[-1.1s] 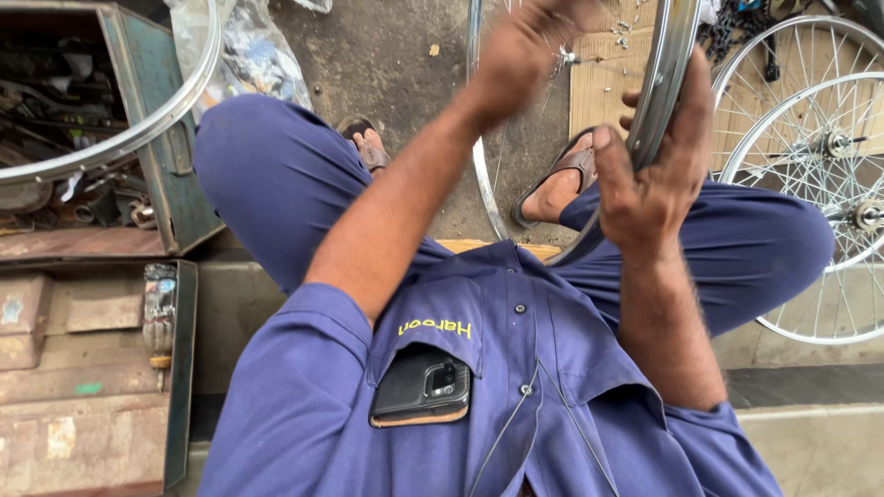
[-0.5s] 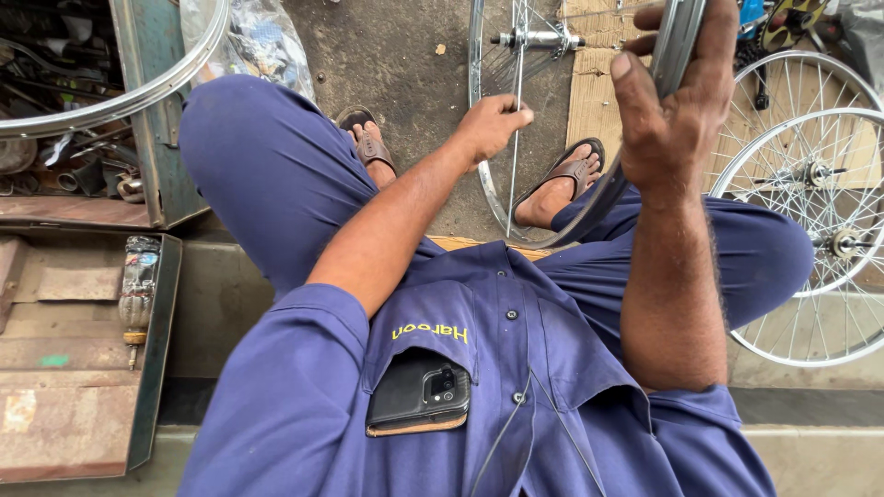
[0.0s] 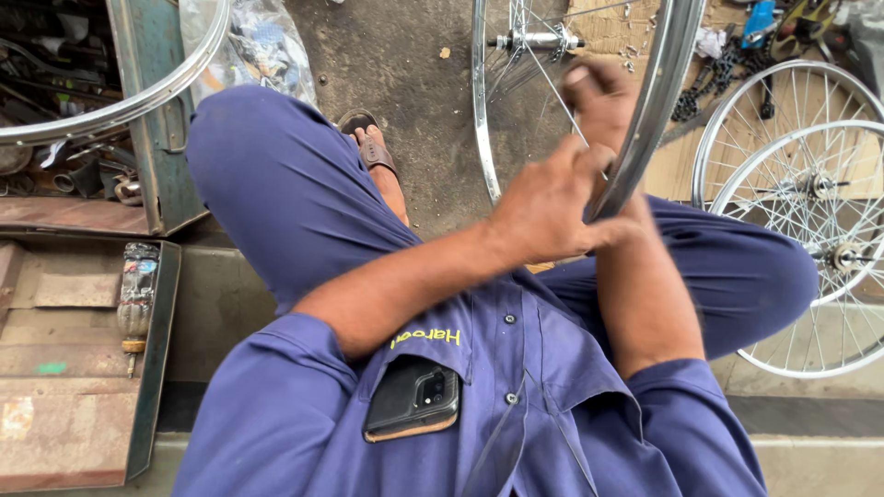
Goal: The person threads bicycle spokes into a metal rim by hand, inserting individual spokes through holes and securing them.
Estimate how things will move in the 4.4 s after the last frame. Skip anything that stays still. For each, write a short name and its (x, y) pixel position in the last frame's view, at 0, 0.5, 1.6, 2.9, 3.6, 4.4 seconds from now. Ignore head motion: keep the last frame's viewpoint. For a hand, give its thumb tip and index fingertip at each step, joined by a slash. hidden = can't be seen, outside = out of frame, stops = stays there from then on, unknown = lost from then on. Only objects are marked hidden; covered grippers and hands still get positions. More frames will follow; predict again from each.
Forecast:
silver bicycle rim with hub and spokes: (566, 48) (581, 38) (625, 132) (624, 190) (639, 202) (580, 173)
thin metal spoke: (561, 102) (572, 102) (630, 194) hidden hidden hidden
left hand: (645, 251)/(608, 165) (637, 214)/(619, 155) (647, 158)/(676, 147) (586, 180)/(595, 172) (635, 200)/(657, 188) (631, 204)/(661, 199)
right hand: (576, 76)/(573, 73) (525, 69)/(531, 64) (620, 276)/(594, 271) (626, 381)/(634, 379) (632, 351)/(638, 357) (670, 223)/(680, 210)

